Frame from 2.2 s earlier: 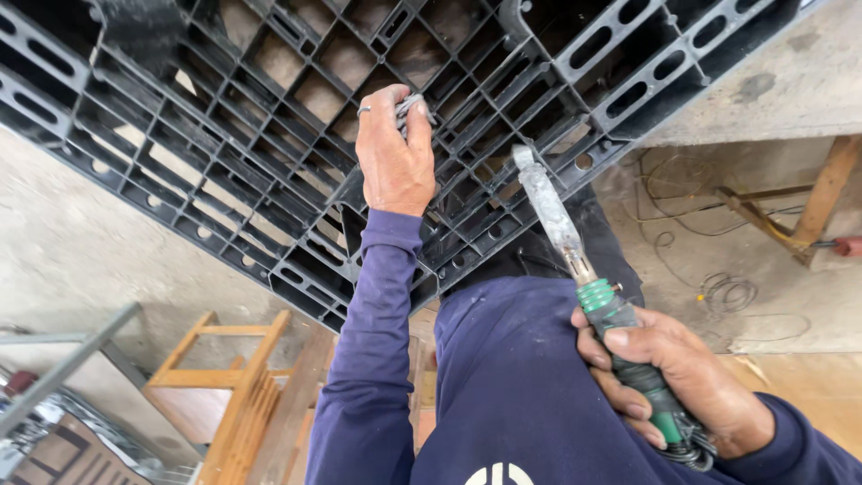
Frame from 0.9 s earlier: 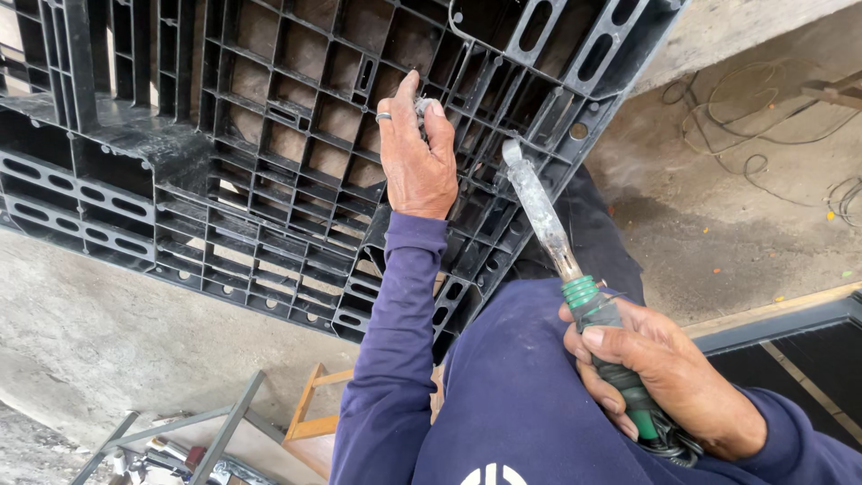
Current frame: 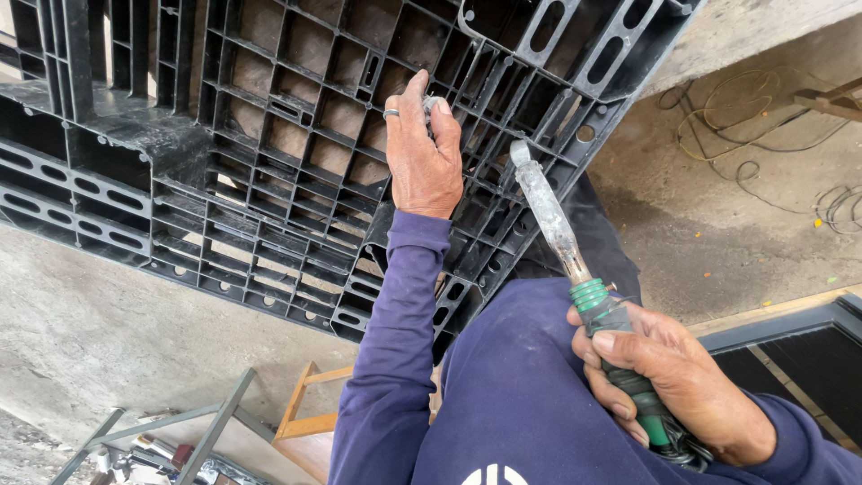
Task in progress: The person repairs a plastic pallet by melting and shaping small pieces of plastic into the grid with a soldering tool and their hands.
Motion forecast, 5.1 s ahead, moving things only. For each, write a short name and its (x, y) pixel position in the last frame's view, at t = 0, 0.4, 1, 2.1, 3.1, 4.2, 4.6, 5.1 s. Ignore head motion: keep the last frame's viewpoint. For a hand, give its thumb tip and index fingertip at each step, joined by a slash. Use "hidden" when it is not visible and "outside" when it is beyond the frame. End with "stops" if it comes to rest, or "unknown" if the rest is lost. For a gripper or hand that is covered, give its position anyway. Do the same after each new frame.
green-handled soldering iron: (590, 294) (590, 299) (589, 292) (613, 306) (616, 289) (637, 282) (635, 286) (645, 289)
grey plastic scrap strips: (430, 105) (428, 104) (430, 105) (436, 105) (426, 127) (427, 129) (433, 130) (484, 148)
left hand: (442, 102)/(423, 69) (439, 99)/(419, 64) (441, 98)/(422, 66) (443, 104)/(427, 72) (431, 121)/(415, 98) (430, 126)/(417, 103) (430, 125)/(427, 101) (478, 165)/(476, 124)
right hand: (600, 331)/(573, 325) (601, 338)/(576, 330) (598, 328)/(574, 321) (636, 353)/(604, 339) (610, 332)/(624, 275) (631, 325)/(649, 266) (633, 331)/(647, 268) (652, 335)/(641, 281)

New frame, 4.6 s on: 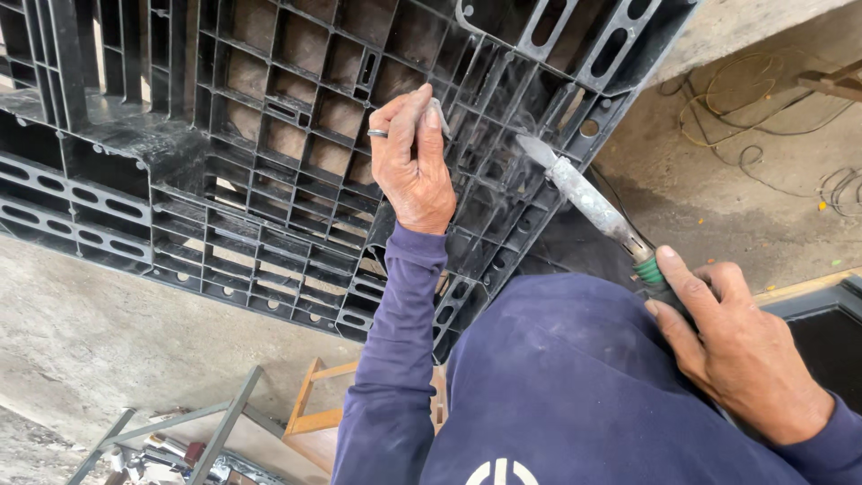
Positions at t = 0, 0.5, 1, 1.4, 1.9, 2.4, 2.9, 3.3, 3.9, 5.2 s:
green-handled soldering iron: (652, 269) (661, 272) (661, 311) (637, 267) (640, 251) (643, 255) (648, 255) (658, 271) (649, 259) (648, 270)
grey plastic scrap strips: (436, 115) (490, 131) (465, 73) (414, 104) (414, 109) (412, 109) (413, 105) (413, 104) (408, 100) (407, 101)
left hand: (432, 109)/(429, 84) (485, 149)/(482, 105) (465, 93)/(463, 81) (410, 105)/(400, 94) (415, 112)/(403, 101) (411, 110)/(401, 99) (411, 110)/(401, 99) (412, 108)/(402, 98) (409, 103)/(397, 93) (405, 98)/(394, 90)
right hand: (650, 316)/(664, 250) (671, 319)/(656, 264) (693, 342)/(661, 326) (669, 292)/(658, 310) (687, 271)/(673, 296) (694, 269)/(676, 300) (704, 265)/(676, 305) (708, 292)/(686, 313) (662, 312)/(656, 234) (697, 287)/(639, 290)

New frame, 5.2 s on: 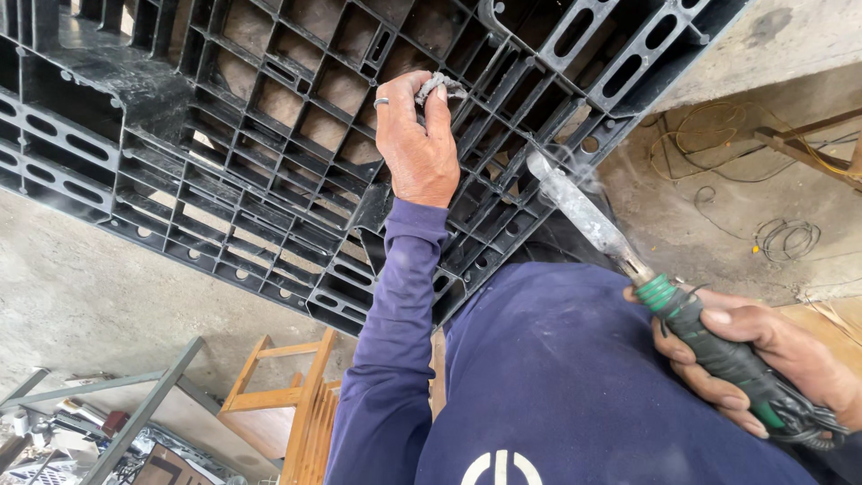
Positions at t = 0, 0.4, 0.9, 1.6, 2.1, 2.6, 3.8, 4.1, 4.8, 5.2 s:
green-handled soldering iron: (656, 291) (637, 297) (628, 280) (629, 265) (627, 290) (606, 284) (610, 289) (605, 282) (608, 286) (601, 291)
grey plastic scrap strips: (439, 86) (438, 79) (428, 132) (439, 120) (451, 106) stops
left hand: (438, 84)/(428, 73) (427, 83)/(418, 72) (415, 142)/(410, 114) (427, 117)/(422, 109) (441, 103)/(436, 96) (436, 103)/(433, 98) (435, 107)/(429, 100) stops
right hand: (704, 313)/(642, 308) (670, 331)/(640, 317) (638, 329)/(635, 252) (634, 311)/(640, 239) (635, 329)/(625, 277) (648, 297)/(617, 324) (652, 310)/(587, 291) (654, 294)/(587, 286) (651, 302)/(594, 289) (642, 305)/(588, 293)

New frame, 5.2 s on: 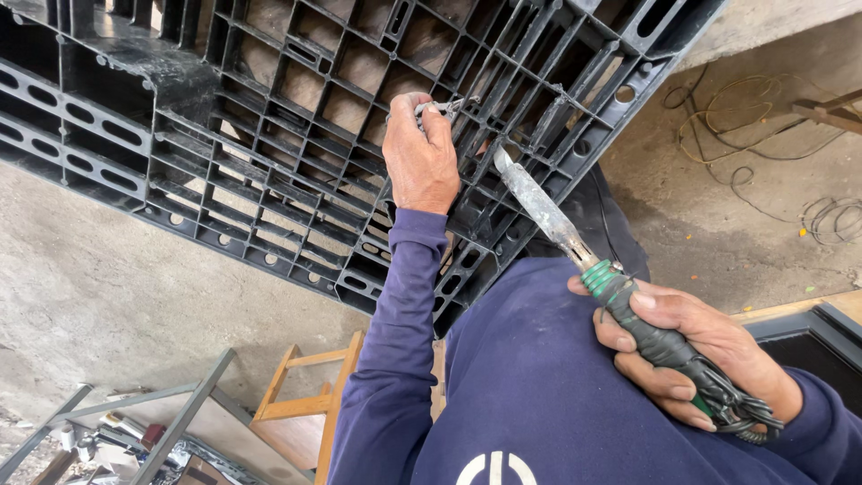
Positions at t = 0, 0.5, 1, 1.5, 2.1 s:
green-handled soldering iron: (599, 278) (604, 271) (610, 290) (605, 288) (582, 271)
right hand: (640, 290)/(587, 281) (650, 282)/(582, 277) (650, 315)/(594, 289) (650, 299)/(589, 319) (628, 288)/(582, 310)

